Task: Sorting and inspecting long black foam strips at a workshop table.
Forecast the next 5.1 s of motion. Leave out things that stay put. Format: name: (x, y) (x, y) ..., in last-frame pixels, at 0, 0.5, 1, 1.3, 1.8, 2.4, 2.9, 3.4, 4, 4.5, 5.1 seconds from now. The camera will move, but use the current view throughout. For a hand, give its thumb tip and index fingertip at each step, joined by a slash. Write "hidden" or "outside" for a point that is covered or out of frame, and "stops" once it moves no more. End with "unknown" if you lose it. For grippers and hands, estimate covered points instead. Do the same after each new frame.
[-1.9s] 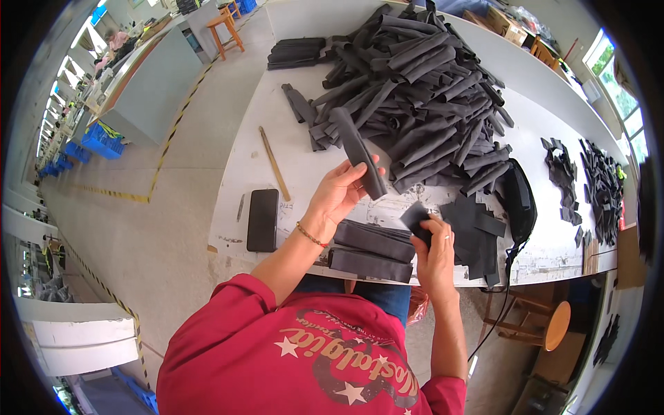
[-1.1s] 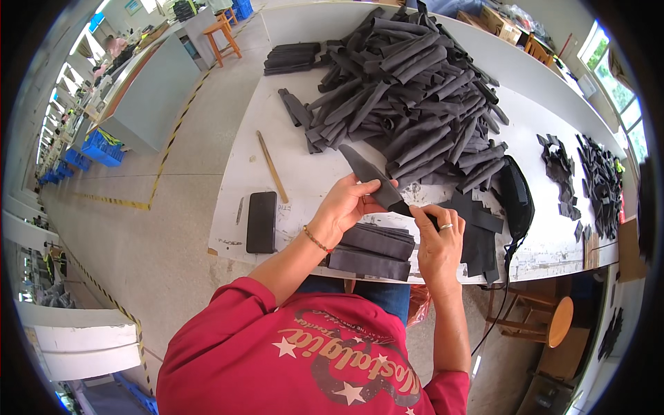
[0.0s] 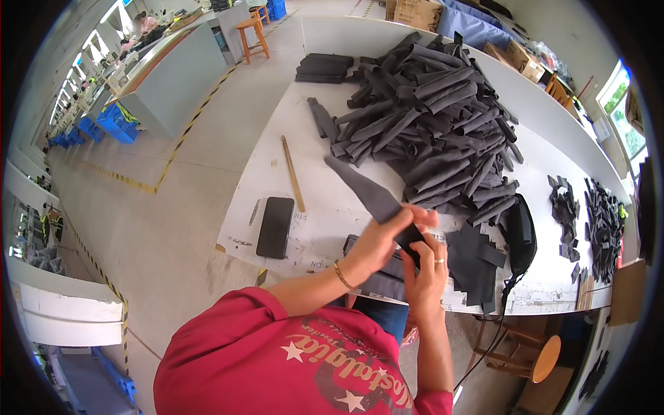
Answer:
dark gray fabric sleeve: (371, 194) (373, 198) (374, 206) (374, 209) (375, 203) (389, 219) (393, 224) (408, 212) (398, 232) (399, 230) (407, 228)
left hand: (405, 210)/(419, 211) (403, 208)/(418, 205) (393, 209)/(413, 212) (395, 212)/(413, 217) (381, 190)/(405, 187) (357, 193)/(366, 191) (365, 192)/(372, 195) (355, 181)/(358, 181) (383, 211)/(385, 220) (391, 229)/(391, 239) (399, 256)/(394, 264)
right hand: (404, 253)/(414, 244) (411, 250)/(416, 247) (411, 252)/(416, 249) (409, 250)/(412, 247) (419, 240)/(426, 245) (431, 247)/(433, 248) (436, 241)/(438, 246) (430, 251)/(435, 251) (421, 247)/(418, 242) (414, 248)/(409, 245) (416, 250)/(415, 248)

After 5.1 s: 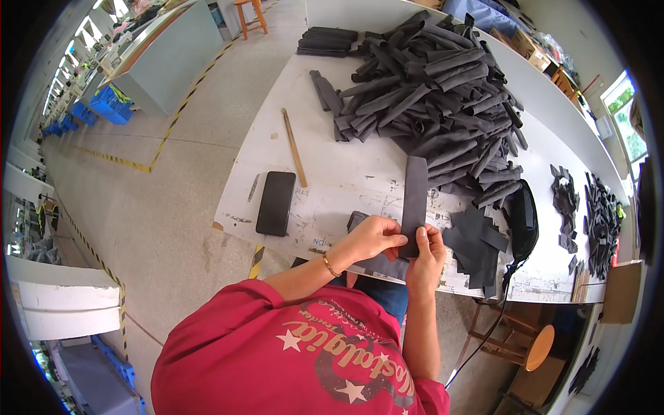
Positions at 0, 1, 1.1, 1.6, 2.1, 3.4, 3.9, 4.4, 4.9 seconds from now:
dark gray fabric sleeve: (414, 206) (393, 225) (388, 245) (380, 260) (398, 255) stops
dark gray fabric sleeve: (320, 90) (320, 90) (320, 90) (320, 90) (320, 90) (314, 95) (367, 119) (406, 172) (396, 170)
flat black foam insert: hidden hidden hidden hidden hidden (456, 246) (456, 251) (441, 232) (439, 227)
dark gray fabric sleeve: hidden hidden hidden (332, 97) (332, 97) (332, 97) (407, 155) hidden hidden
left hand: (406, 235)/(401, 242) (376, 189)/(379, 189) (362, 224)/(363, 218) (353, 254)/(356, 242) (387, 240)/(395, 223) (316, 99)/(313, 105) (377, 135)/(373, 137) (410, 172)/(413, 171) (407, 170)/(413, 171)
right hand: (424, 230)/(422, 227) (412, 241)/(409, 237) (415, 261)/(414, 251) (407, 267)/(414, 260) (388, 257)/(405, 235) (451, 259)/(461, 241) (465, 249)/(466, 238) (432, 244)/(448, 238) (429, 238)/(447, 217)

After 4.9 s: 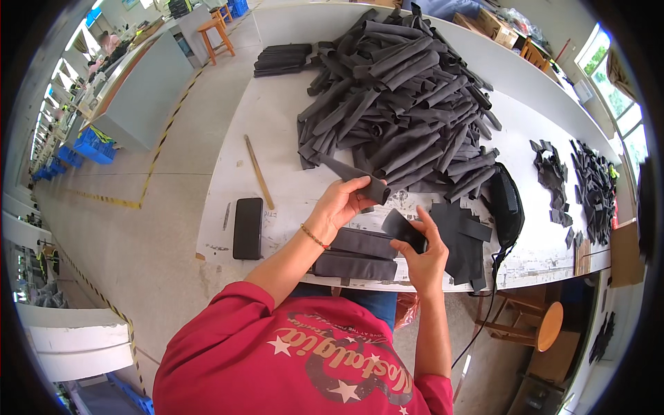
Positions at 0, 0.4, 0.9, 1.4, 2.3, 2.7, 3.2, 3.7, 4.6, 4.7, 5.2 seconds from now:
dark gray fabric sleeve: (356, 178) (366, 187) (364, 182) (350, 177) (352, 184) (351, 192) (345, 193) (346, 193) (356, 204) (355, 205) (371, 225)
flat black foam insert: (405, 230) (408, 221) (406, 219) (392, 227) (392, 223) (398, 233) hidden hidden hidden hidden hidden
left hand: (366, 177)/(373, 177) (375, 185)/(385, 183) (387, 197)/(391, 176) (389, 193)/(401, 194) (383, 190)/(396, 190) (360, 174)/(378, 173) (366, 192)/(386, 198) (370, 189)/(388, 200) (345, 181)/(347, 179) (343, 184)/(345, 181) (375, 208)/(376, 204)
right hand: (395, 243)/(411, 219) (407, 231)/(412, 216) (402, 227)/(414, 206) (388, 235)/(398, 224) (393, 243)/(401, 239) (394, 241)/(402, 240) (395, 242)/(404, 242) (392, 238)/(401, 237) (398, 250)/(402, 247) (399, 253)/(402, 248) (383, 219)/(389, 209)

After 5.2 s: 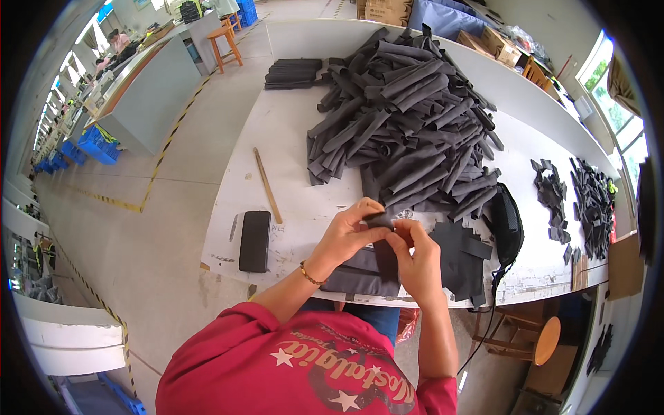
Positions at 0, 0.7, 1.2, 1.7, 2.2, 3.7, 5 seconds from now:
dark gray fabric sleeve: (384, 245) (391, 260) (390, 262) (376, 235) (371, 227) (358, 220) (384, 226)
left hand: (384, 228)/(385, 224) (384, 249)/(388, 250) (384, 250)/(387, 250) (365, 216)/(370, 211) (375, 210)/(388, 220) (351, 198)/(366, 206) (364, 217)/(371, 222)
right hand: (392, 238)/(398, 229) (399, 245)/(403, 247) (397, 239)/(399, 243) (391, 272)/(390, 270) (390, 265)/(386, 281) (383, 260)/(384, 251) (403, 258)/(395, 256)

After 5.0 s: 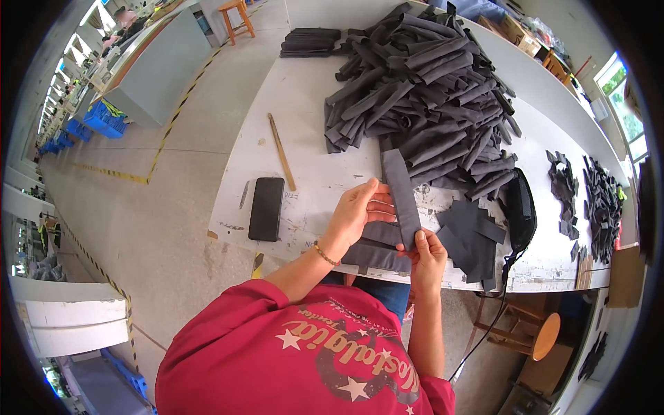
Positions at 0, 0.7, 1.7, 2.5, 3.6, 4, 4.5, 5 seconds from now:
dark gray fabric sleeve: (402, 198) (409, 233) (409, 227) (418, 226) (390, 235) (385, 236) (366, 214) (384, 233)
left hand: (383, 187)/(389, 192) (402, 229)/(402, 233) (400, 235)/(397, 237) (393, 239)/(398, 243) (402, 211)/(408, 212) (395, 209)/(401, 211) (350, 173)/(360, 175) (364, 213)/(363, 206)
right hand: (420, 232)/(411, 230) (417, 231)/(413, 230) (421, 228)/(419, 226) (429, 228)/(428, 230) (403, 228)/(398, 224) (399, 226)/(395, 225) (392, 241)/(389, 252) (416, 243)/(423, 237)

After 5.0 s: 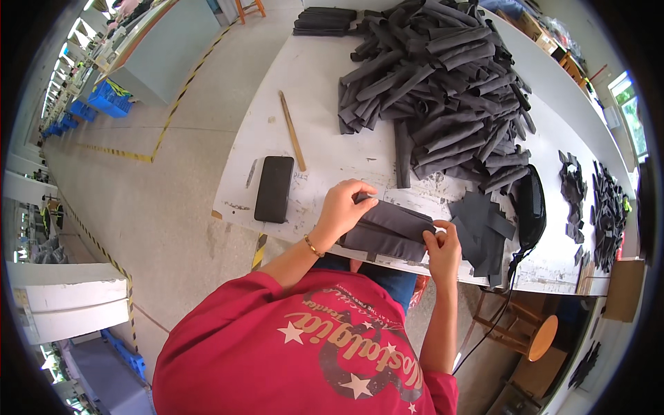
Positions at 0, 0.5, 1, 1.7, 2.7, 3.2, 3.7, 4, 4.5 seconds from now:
dark gray fabric sleeve: (403, 154) (401, 157) (399, 160) (403, 166) (388, 152) (383, 153) (394, 167) (404, 168) (397, 171)
flat black foam insert: (464, 247) (464, 247) (465, 235) (455, 225) (440, 214) (425, 215) (429, 222) (434, 225) hidden
left hand: (377, 199)/(375, 191) (395, 157)/(390, 157) (393, 157)/(394, 156) (411, 162)/(410, 166) (428, 180)/(431, 166) (419, 177)/(426, 182) (418, 178)/(427, 178) (419, 149)/(425, 154) (416, 160)/(423, 172)
right hand: (427, 232)/(434, 227) (456, 243)/(465, 231) (466, 231)/(472, 233) (432, 234)/(444, 216) (419, 216)/(439, 198) (415, 223)/(425, 214) (414, 229)/(421, 226) stops

